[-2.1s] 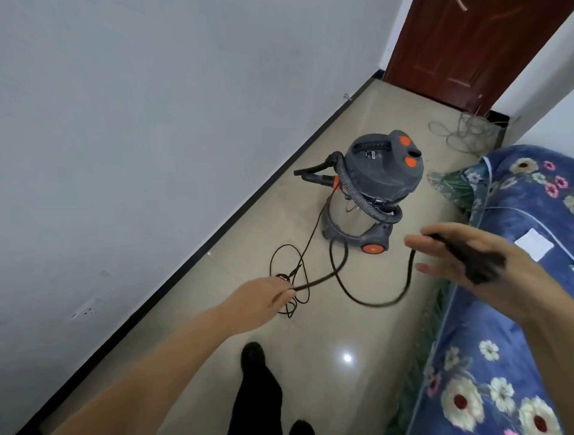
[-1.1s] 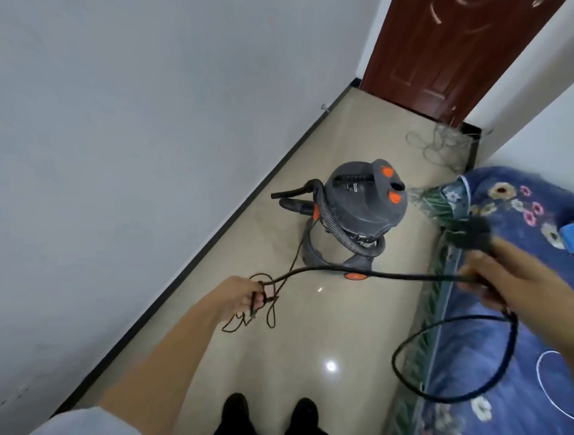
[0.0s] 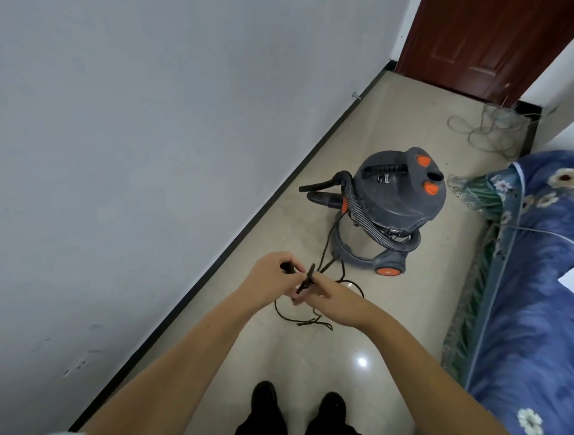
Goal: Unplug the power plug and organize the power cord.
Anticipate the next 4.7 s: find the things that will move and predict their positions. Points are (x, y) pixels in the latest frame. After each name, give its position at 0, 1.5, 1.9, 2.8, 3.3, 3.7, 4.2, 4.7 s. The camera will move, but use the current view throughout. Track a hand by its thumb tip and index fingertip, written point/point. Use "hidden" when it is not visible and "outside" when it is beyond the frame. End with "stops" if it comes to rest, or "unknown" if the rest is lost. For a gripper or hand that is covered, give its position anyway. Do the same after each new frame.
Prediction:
black power cord with plug: (307, 283) (306, 260) (277, 366) (273, 299) (319, 329) (342, 384) (396, 314) (443, 382)
left hand: (302, 275)/(305, 274) (297, 279)/(279, 300) (373, 268)/(380, 294) (256, 265)/(232, 294) (292, 319)/(251, 335) (306, 313)/(296, 314) (280, 299)/(283, 303) (453, 376)/(414, 338)
right hand: (301, 295)/(288, 282) (539, 171)/(540, 187) (364, 353)/(372, 295) outside outside (350, 372)/(354, 417) outside (422, 332)/(424, 388)

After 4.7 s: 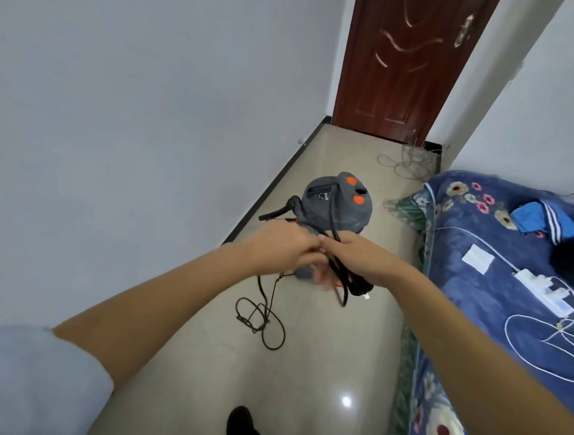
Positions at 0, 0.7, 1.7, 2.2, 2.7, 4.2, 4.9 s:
black power cord with plug: (330, 262) (332, 246) (324, 238) (318, 264) (308, 233) (366, 205) (403, 120)
left hand: (332, 254)/(317, 248) (253, 281)/(238, 291) (252, 246)/(239, 276) (317, 246)/(297, 261) (255, 209)/(276, 215) (257, 214)/(247, 216) (371, 197)/(364, 203)
right hand: (315, 235)/(318, 263) (446, 165)/(454, 178) (497, 169)/(509, 175) (313, 210)/(305, 240) (320, 155)/(329, 178) (398, 152)/(383, 153) (417, 62)/(414, 61)

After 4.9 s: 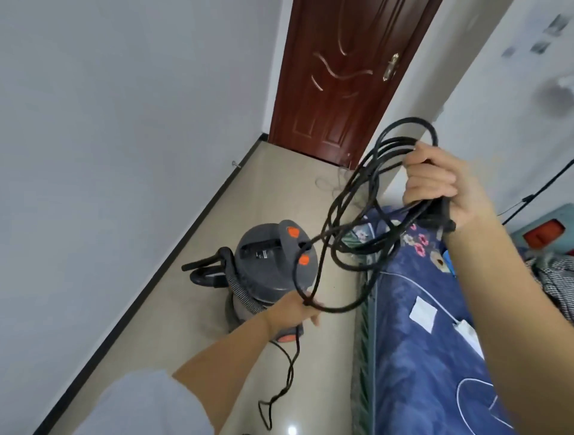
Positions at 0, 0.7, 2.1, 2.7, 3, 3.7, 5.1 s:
black power cord with plug: (372, 224) (293, 284) (250, 249) (283, 220) (296, 205) (333, 166) (395, 166)
grey and orange canister vacuum cleaner: (271, 276) (271, 276) (274, 270) (294, 237) (308, 217) (341, 178) (397, 182)
left hand: (326, 310)/(319, 326) (298, 244)/(288, 245) (272, 242)/(268, 245) (291, 211)/(288, 214) (307, 193)/(302, 195) (343, 157)/(339, 160) (405, 162)/(401, 163)
right hand: (397, 153)/(400, 161) (287, 229)/(292, 253) (275, 240)/(274, 247) (294, 211)/(293, 216) (309, 199)/(309, 198) (344, 162)/(345, 161) (406, 164)/(405, 169)

